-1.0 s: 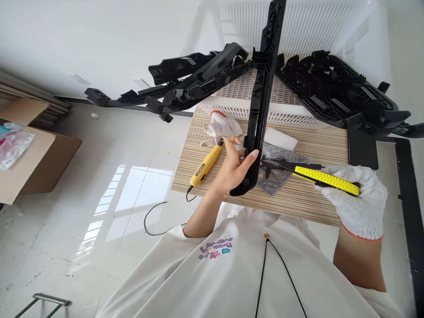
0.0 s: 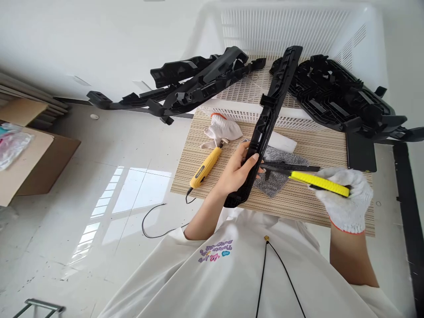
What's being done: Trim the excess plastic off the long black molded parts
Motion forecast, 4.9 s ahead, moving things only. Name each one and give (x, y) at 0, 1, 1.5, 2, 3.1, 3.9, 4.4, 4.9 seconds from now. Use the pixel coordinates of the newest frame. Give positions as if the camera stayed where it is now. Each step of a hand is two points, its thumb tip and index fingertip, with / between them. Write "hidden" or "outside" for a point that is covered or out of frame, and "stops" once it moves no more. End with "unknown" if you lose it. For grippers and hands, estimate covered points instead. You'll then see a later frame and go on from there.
long black molded plastic part: (267, 122) (267, 130) (257, 141) (268, 139) (288, 112) (278, 99) (281, 115) (272, 131)
yellow utility knife: (311, 180) (315, 183) (315, 183) (315, 183) (315, 183) (288, 178) (312, 167) (334, 179)
left hand: (262, 153)/(258, 146) (280, 316)/(309, 273) unknown
right hand: (312, 191)/(328, 183) (278, 171)/(275, 159) (272, 170)/(266, 155) (291, 173)/(281, 161) (283, 141)/(275, 134) (298, 181)/(291, 169) (311, 176)/(308, 166) (318, 187)/(319, 171)

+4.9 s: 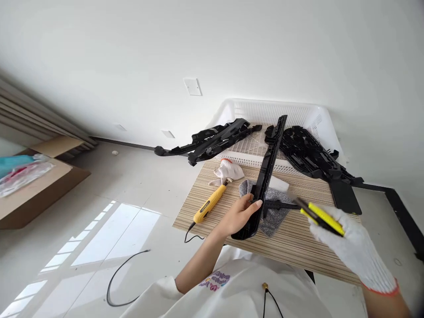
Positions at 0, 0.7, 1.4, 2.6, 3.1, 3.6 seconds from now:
long black molded plastic part: (266, 175) (267, 186) (248, 197) stops
yellow utility knife: (319, 216) (326, 203) (294, 210) (297, 212) (297, 202) (301, 198)
left hand: (262, 202)/(251, 208) (268, 197)/(263, 195) (257, 189)/(250, 192) (259, 197)/(251, 201) (259, 198)/(252, 195) (259, 199)/(253, 196)
right hand: (307, 224)/(308, 209) (308, 213)/(309, 201) (292, 216)/(294, 206) (292, 218)/(299, 207) (295, 209)/(302, 202) (301, 211)/(302, 202)

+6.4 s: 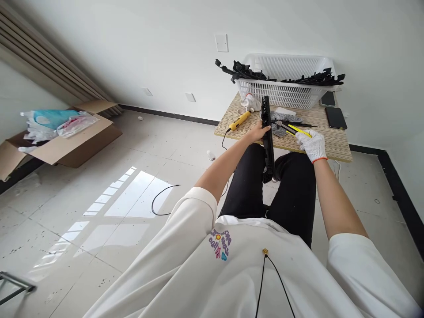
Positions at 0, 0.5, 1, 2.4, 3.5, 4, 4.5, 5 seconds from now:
long black molded plastic part: (268, 138) (274, 142) (279, 141) (283, 134) (284, 130) stops
yellow utility knife: (295, 131) (297, 131) (304, 130) (313, 134) (306, 133) (318, 128) (327, 127) (321, 138)
left hand: (270, 126)/(270, 124) (278, 124)/(277, 128) (284, 125)/(281, 130) (293, 124)/(289, 110) (286, 99)/(292, 108) (287, 115)/(286, 125) (293, 100)/(289, 98) (289, 135)/(286, 129)
right hand: (295, 135)/(298, 135) (295, 135)/(300, 136) (302, 133)/(307, 135) (317, 136)/(322, 141) (306, 137)/(308, 129) (314, 134)/(318, 125) (318, 136)/(323, 128) (316, 144)/(320, 137)

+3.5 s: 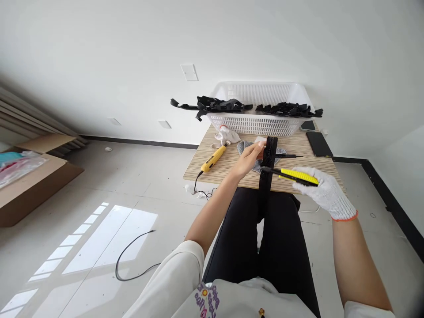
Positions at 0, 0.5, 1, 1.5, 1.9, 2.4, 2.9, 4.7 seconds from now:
yellow utility knife: (293, 176) (306, 168) (315, 165) (310, 177) (303, 187) (298, 194) (291, 199) (301, 187)
left hand: (263, 139)/(272, 145) (267, 161)/(268, 166) (271, 143)/(267, 137) (273, 178)/(269, 168) (271, 171)/(262, 155) (272, 174)/(260, 149) (274, 181)/(262, 150) unknown
right hand: (294, 182)/(294, 168) (303, 177)/(304, 163) (307, 177)/(310, 164) (306, 187)/(309, 174) (302, 195)/(301, 182) (300, 201)/(295, 188) (298, 203)/(291, 191) (291, 202)/(300, 206)

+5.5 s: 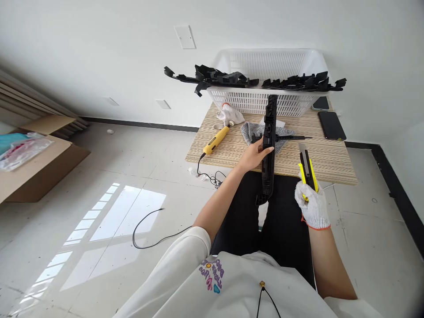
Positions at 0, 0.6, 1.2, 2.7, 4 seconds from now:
long black molded plastic part: (269, 147) (269, 147) (268, 148) (270, 155) (266, 121)
yellow utility knife: (307, 171) (307, 172) (308, 171) (310, 171) (270, 166)
left hand: (274, 147)/(274, 142) (276, 143)/(273, 137) (276, 144)/(270, 137) (275, 142)/(274, 143) (271, 113)/(273, 120)
right hand: (296, 185)/(299, 177) (295, 185)/(299, 179) (297, 185)/(305, 186) (298, 185)/(301, 181) (263, 176)/(262, 177)

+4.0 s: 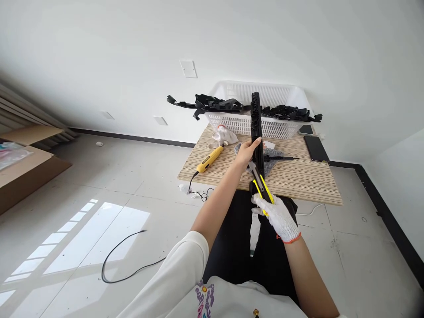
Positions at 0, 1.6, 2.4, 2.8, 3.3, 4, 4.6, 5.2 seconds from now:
long black molded plastic part: (258, 143) (252, 147) (252, 154) (252, 154) (251, 154) (252, 153) (251, 139) (245, 128)
yellow utility knife: (261, 186) (274, 161) (274, 163) (273, 160) (270, 161) (270, 161) (274, 168) (278, 169)
left hand: (262, 136)/(264, 143) (254, 156)/(249, 163) (252, 161)/(250, 169) (252, 160)/(249, 168) (253, 160)/(249, 168) (253, 161)/(249, 166) (254, 150)/(250, 150) (252, 139)/(249, 142)
right hand: (255, 197)/(254, 197) (270, 166)/(273, 172) (269, 167)/(274, 174) (269, 165)/(273, 171) (267, 167)/(270, 169) (268, 166)/(270, 171) (274, 173)/(272, 174) (277, 173)/(277, 173)

